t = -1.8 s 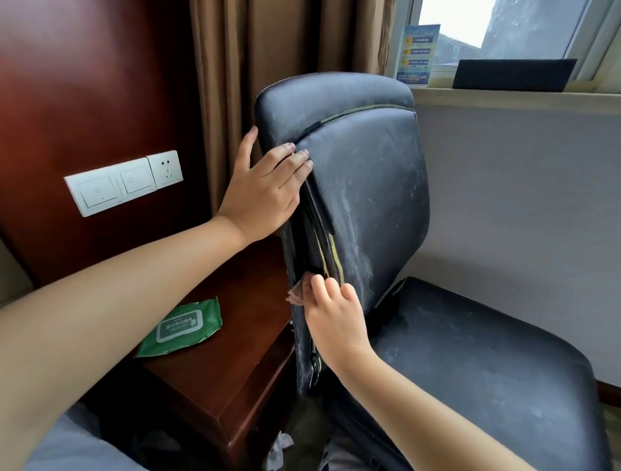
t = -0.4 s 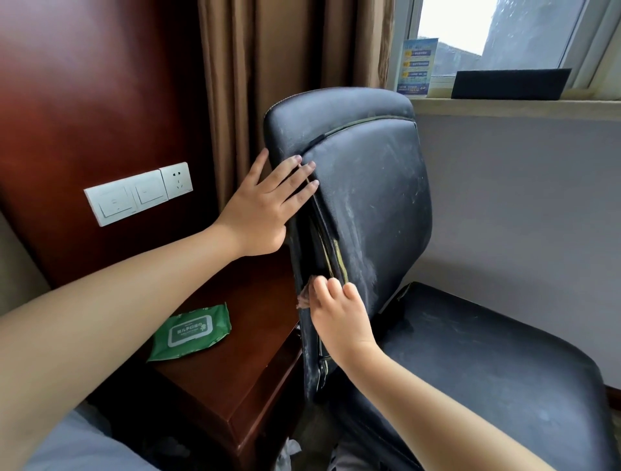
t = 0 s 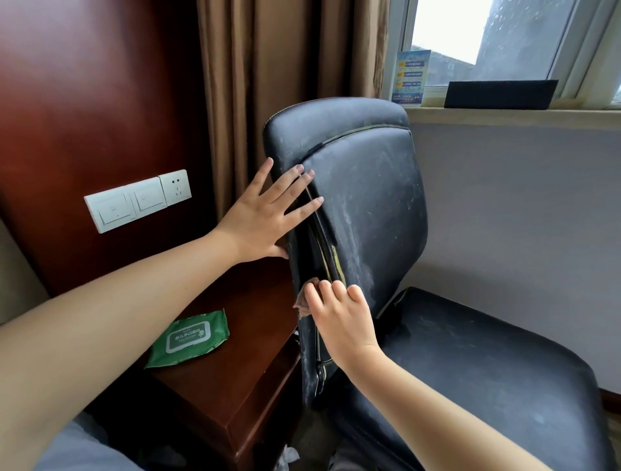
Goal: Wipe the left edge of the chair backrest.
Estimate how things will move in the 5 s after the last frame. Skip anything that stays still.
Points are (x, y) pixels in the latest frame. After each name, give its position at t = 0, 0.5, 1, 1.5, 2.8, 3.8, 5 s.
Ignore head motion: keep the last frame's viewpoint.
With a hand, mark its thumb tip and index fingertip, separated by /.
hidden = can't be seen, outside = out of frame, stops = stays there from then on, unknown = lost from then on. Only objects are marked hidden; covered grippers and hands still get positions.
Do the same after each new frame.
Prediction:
small pinkish-brown cloth: (304, 298) (301, 303) (305, 304) (309, 315) (356, 363) (336, 316) (328, 297)
black leather office chair: (382, 277) (387, 284) (386, 288) (384, 295) (405, 327) (396, 295) (386, 290)
left hand: (283, 251)/(314, 189) (301, 209)/(313, 202) (304, 221)/(313, 219) (312, 235)/(321, 235) (355, 273)/(362, 268) (337, 268)/(346, 237) (327, 307)/(326, 236)
right hand: (330, 298)/(320, 296) (334, 313)/(318, 294) (334, 316)/(324, 293) (327, 320)/(324, 298) (368, 365)/(370, 336) (353, 315)/(349, 293) (344, 298)/(345, 278)

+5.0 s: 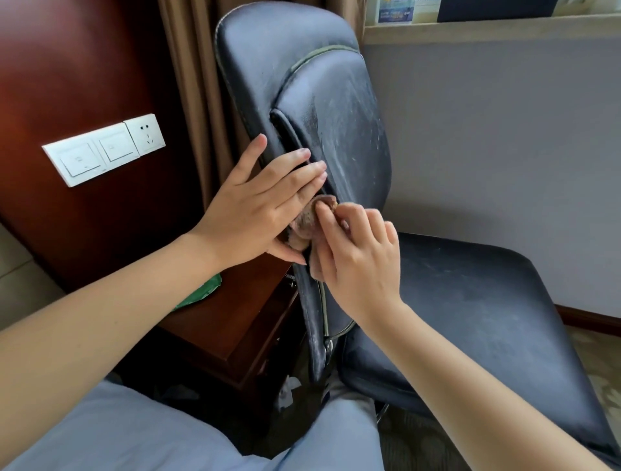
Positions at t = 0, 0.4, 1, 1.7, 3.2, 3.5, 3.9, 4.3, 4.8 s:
small pinkish-brown cloth: (309, 225) (328, 261) (322, 242) (324, 239) (334, 257) (348, 291) (352, 306) (346, 285) (339, 286)
black leather office chair: (369, 216) (369, 223) (374, 221) (375, 215) (379, 221) (379, 227) stops
left hand: (310, 238)/(304, 163) (306, 251)/(302, 161) (296, 258)/(304, 168) (306, 261)/(303, 171) (297, 262)/(311, 178) (312, 280)/(328, 200) (317, 279)/(328, 201) (309, 281)/(329, 205) (309, 281)/(328, 203)
right hand: (326, 225)/(325, 205) (340, 262)/(339, 242) (340, 242)/(338, 221) (336, 236)/(337, 212) (342, 253)/(345, 233) (354, 287)/(357, 267) (359, 304)/(361, 284) (352, 286)/(355, 262) (353, 292)/(346, 271)

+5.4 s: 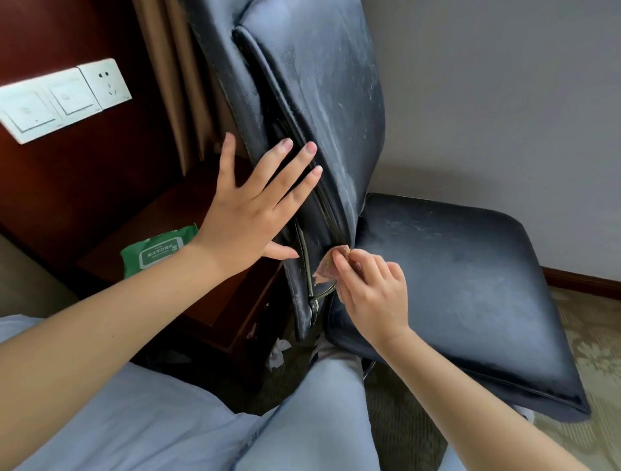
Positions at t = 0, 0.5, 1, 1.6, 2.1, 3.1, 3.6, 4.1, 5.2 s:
small pinkish-brown cloth: (329, 266) (319, 248) (323, 245) (295, 178) (326, 268) (313, 238) (295, 255) (286, 238) (279, 218)
black leather office chair: (360, 185) (360, 184) (357, 184) (354, 172) (356, 183) (361, 181) (358, 177) (355, 176) (355, 171)
left hand: (287, 244)/(308, 155) (286, 239)/(294, 150) (277, 235)/(287, 149) (278, 210)/(270, 116) (274, 230)/(271, 128) (276, 249)/(273, 172) (269, 245)/(266, 181) (271, 255)/(257, 184) (259, 249)/(252, 188)
right hand: (344, 269)/(340, 249) (340, 249)/(327, 230) (344, 244)/(335, 227) (316, 176)/(309, 152) (353, 268)/(333, 247) (334, 240)/(322, 218) (314, 258)/(304, 233) (310, 238)/(298, 213) (302, 212)/(296, 200)

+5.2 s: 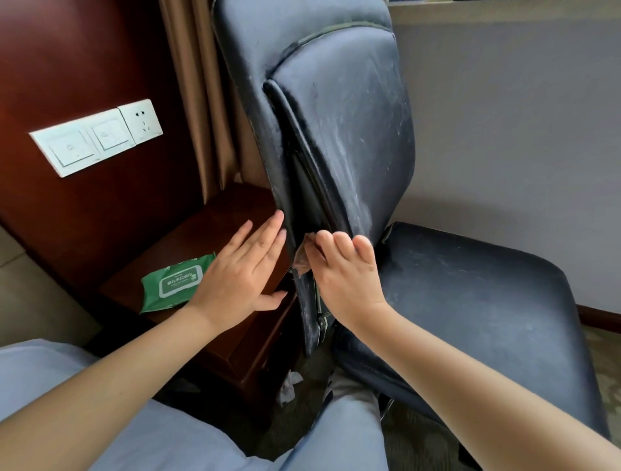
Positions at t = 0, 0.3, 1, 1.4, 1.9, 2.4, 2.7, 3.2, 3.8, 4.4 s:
small pinkish-brown cloth: (303, 256) (297, 228) (300, 246) (294, 219) (313, 269) (332, 289) (336, 300) (351, 307) (378, 326) (363, 319)
black leather office chair: (378, 212) (380, 211) (381, 212) (383, 211) (385, 212) (392, 215) (392, 217) (394, 231) (397, 248) (393, 249)
left hand: (281, 286)/(277, 227) (280, 288)/(276, 232) (281, 286)/(276, 235) (276, 276)/(270, 225) (270, 235)/(292, 217) (292, 213)/(289, 219) (296, 223)/(291, 226) (314, 265)/(319, 265) (324, 306)/(353, 281) (333, 308)/(340, 266)
right hand: (326, 252)/(320, 239) (323, 218)/(314, 209) (319, 254)/(312, 238) (313, 225)/(306, 203) (328, 277)/(322, 252) (354, 290)/(341, 270) (357, 309)/(342, 282) (375, 315)/(362, 295) (379, 337)/(382, 321) (367, 321)/(362, 314)

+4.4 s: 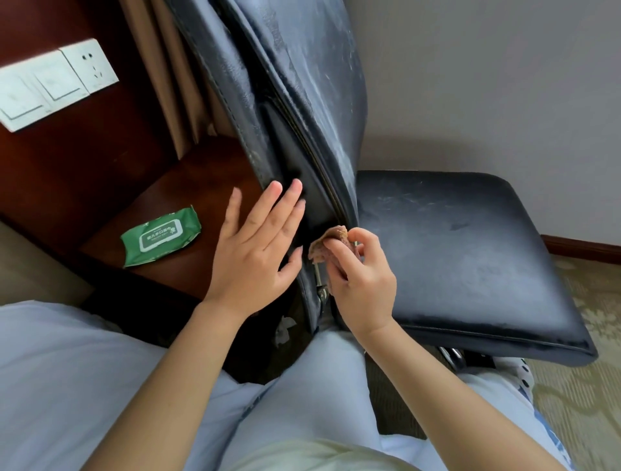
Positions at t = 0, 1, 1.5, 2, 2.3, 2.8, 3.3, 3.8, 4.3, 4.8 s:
small pinkish-brown cloth: (328, 245) (322, 261) (320, 262) (321, 263) (319, 263) (317, 266) (307, 263) (304, 273) (306, 280) (302, 274)
left hand: (297, 235)/(298, 190) (295, 245)/(287, 202) (294, 244)/(287, 198) (291, 243)/(285, 196) (292, 246)/(282, 194) (298, 262)/(283, 188) (280, 256)/(272, 181) (284, 253)/(280, 194) (272, 247)/(278, 199) (275, 247)/(284, 200)
right hand: (331, 245)/(328, 241) (320, 271)/(320, 256) (318, 279)/(317, 248) (319, 279)/(317, 250) (316, 275)/(313, 248) (319, 283)/(312, 249) (316, 287)/(306, 253) (310, 294)/(303, 257) (321, 293)/(306, 258) (309, 284)/(300, 252)

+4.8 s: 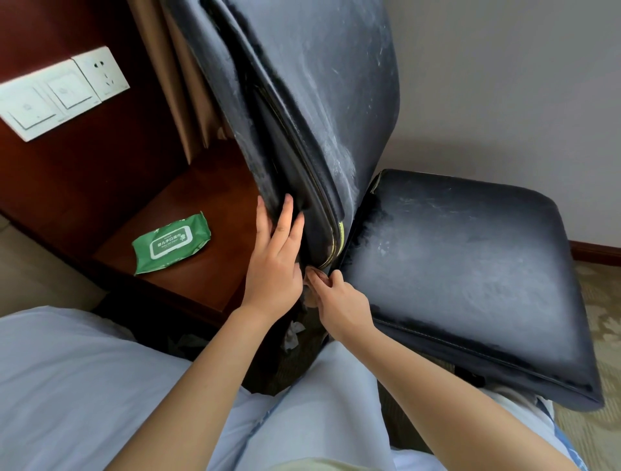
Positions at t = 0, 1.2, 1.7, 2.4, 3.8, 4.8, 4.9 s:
small pinkish-brown cloth: (312, 285) (341, 266) (335, 238) (330, 261) (329, 244) (332, 256) (333, 254)
left hand: (286, 259)/(295, 212) (284, 258)/(295, 218) (295, 230)/(302, 184) (293, 237)/(304, 192) (294, 245)/(304, 208) (296, 253)/(305, 218) (296, 254)/(305, 219)
right hand: (319, 295)/(311, 262) (344, 276)/(344, 250) (332, 241)/(337, 215) (331, 264)/(346, 236) (336, 251)/(331, 227) (344, 272)/(337, 240) (346, 272)/(336, 240)

